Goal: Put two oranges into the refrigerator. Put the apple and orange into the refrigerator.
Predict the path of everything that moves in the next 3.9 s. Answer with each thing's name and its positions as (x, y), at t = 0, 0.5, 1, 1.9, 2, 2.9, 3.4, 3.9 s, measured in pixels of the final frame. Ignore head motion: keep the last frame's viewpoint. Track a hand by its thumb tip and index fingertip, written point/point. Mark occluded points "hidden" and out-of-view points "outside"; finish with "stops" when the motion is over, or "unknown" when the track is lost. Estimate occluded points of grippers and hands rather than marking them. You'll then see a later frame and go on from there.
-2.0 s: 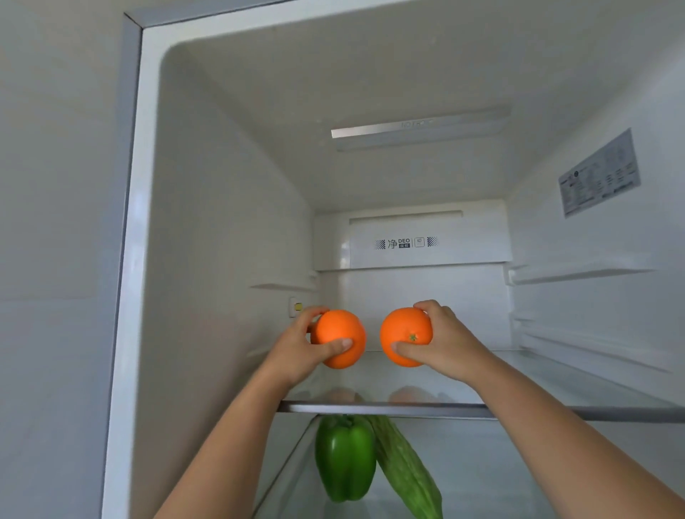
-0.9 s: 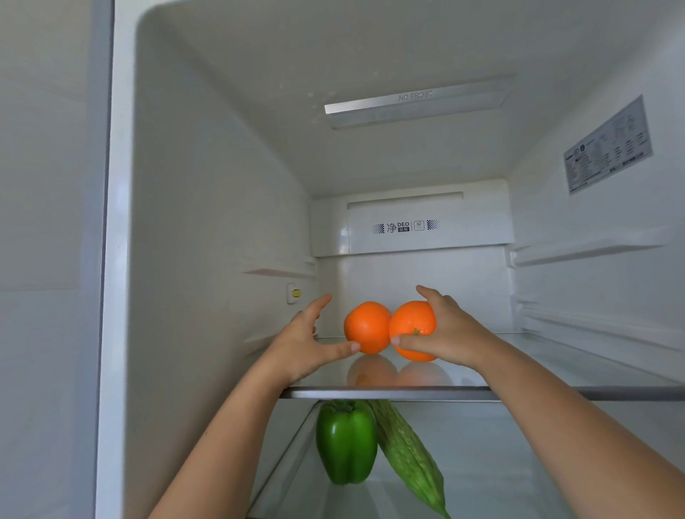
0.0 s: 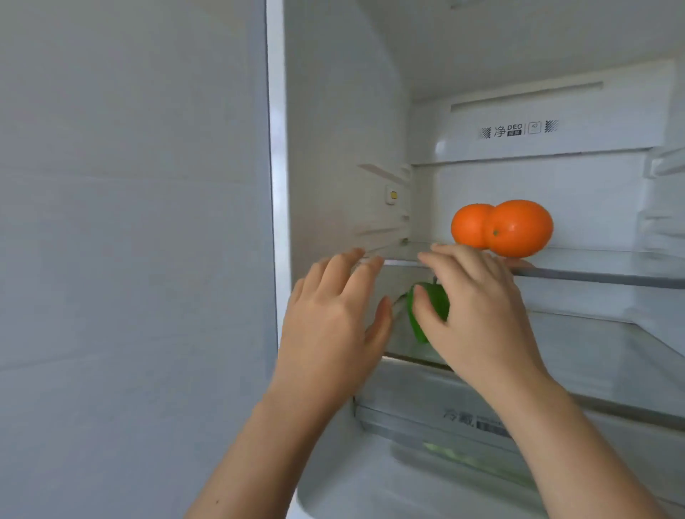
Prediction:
left hand: (381, 297)/(370, 264) outside unknown
right hand: (421, 284)/(421, 264) outside unknown

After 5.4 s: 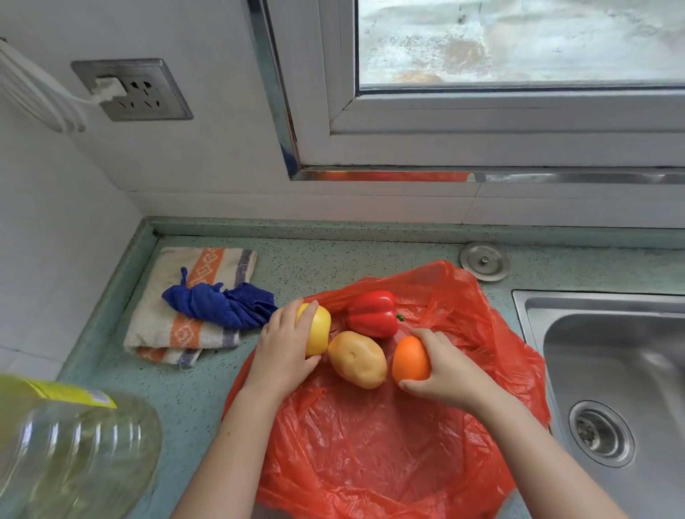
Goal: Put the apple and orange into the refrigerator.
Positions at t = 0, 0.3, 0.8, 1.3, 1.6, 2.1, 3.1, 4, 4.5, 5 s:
yellow apple: (312, 327) (303, 335) (391, 414) outside hidden hidden hidden hidden hidden hidden
small flattened orange: (411, 361) (426, 360) (514, 409) outside hidden hidden hidden hidden hidden hidden
left hand: (320, 354)/(312, 299) (318, 359)/(295, 299) (447, 468)/(365, 357) outside unknown
right hand: (397, 384)/(406, 326) (409, 384)/(420, 325) (479, 456)/(534, 366) outside unknown

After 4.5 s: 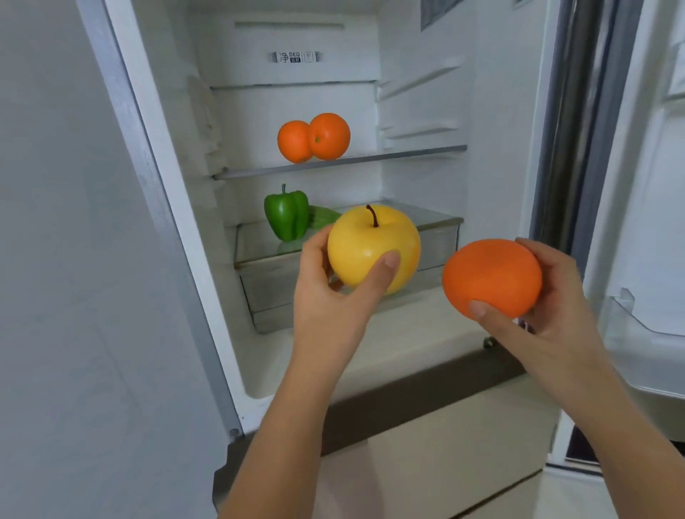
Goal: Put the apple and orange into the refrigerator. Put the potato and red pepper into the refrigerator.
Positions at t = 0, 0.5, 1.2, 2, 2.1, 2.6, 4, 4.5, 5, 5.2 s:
yellow apple: (374, 249) (322, 137) (274, 132) (278, 145) (278, 144) (293, 125) hidden hidden hidden hidden
small flattened orange: (491, 279) (424, 135) (373, 123) (375, 138) (375, 139) (378, 127) hidden hidden hidden hidden
left hand: (402, 258)/(358, 221) (344, 131)/(302, 116) (288, 115)/(251, 116) (290, 135)/(254, 118) (291, 135)/(254, 116) (307, 136)/(288, 123) outside unknown
right hand: (470, 319)/(520, 242) (401, 152)/(442, 105) (364, 130)/(374, 102) (365, 143)/(375, 114) (365, 142)/(375, 114) (374, 115)/(374, 101) outside unknown

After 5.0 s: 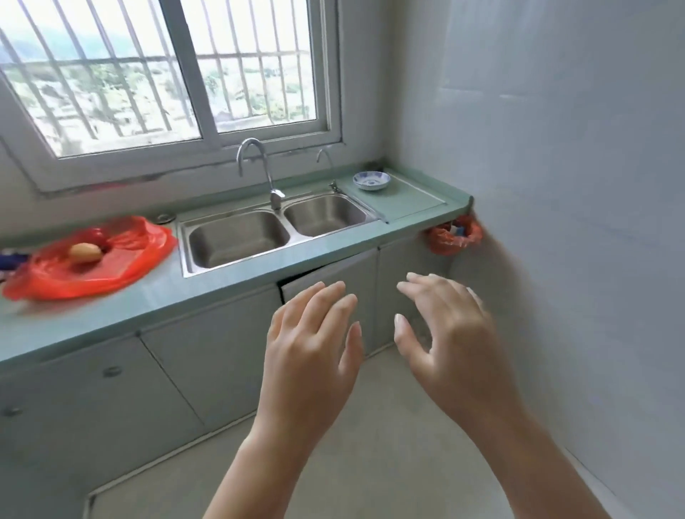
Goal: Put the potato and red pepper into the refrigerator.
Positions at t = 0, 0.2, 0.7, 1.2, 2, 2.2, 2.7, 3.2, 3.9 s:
left hand: (351, 320)/(350, 301) (259, 298)/(260, 282) (188, 228)/(183, 218) (94, 233)/(89, 229) (52, 213)/(52, 211) (60, 220)/(60, 219) (69, 235)/(72, 235) (92, 256)/(83, 241) (88, 253)/(73, 238)
right hand: (402, 314)/(400, 288) (305, 291)/(309, 271) (219, 215)/(219, 208) (120, 218)/(121, 215) (72, 200)/(76, 200) (84, 211)/(82, 203) (89, 227)/(89, 220) (91, 237)/(93, 225) (95, 241)/(105, 228)

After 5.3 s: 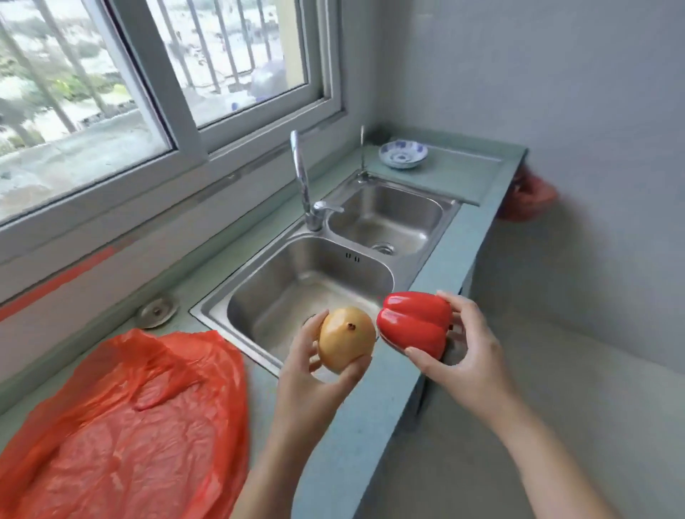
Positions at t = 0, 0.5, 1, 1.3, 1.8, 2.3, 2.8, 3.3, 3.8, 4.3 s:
potato: (347, 339) outside outside outside outside hidden hidden hidden hidden hidden
red bell pepper: (414, 324) outside outside outside outside hidden hidden hidden hidden hidden
left hand: (371, 366)/(339, 312) outside outside outside outside unknown
right hand: (403, 356)/(429, 295) outside outside unknown

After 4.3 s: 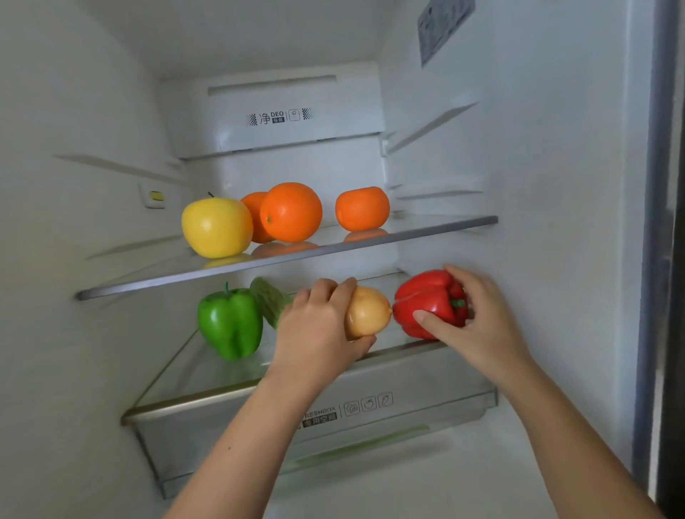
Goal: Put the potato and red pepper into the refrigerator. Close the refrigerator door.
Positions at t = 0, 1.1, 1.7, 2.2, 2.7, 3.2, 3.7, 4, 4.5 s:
potato: (365, 311) (351, 303) (348, 304) (342, 306) stops
red bell pepper: (430, 304) (401, 289) stops
left hand: (375, 332)/(355, 266) (364, 324)/(353, 270) (362, 317)/(341, 265) (298, 455)/(284, 405) outside unknown
right hand: (415, 315)/(440, 260) (385, 299)/(401, 247) (382, 299)/(419, 246) (361, 416)/(378, 368) outside unknown

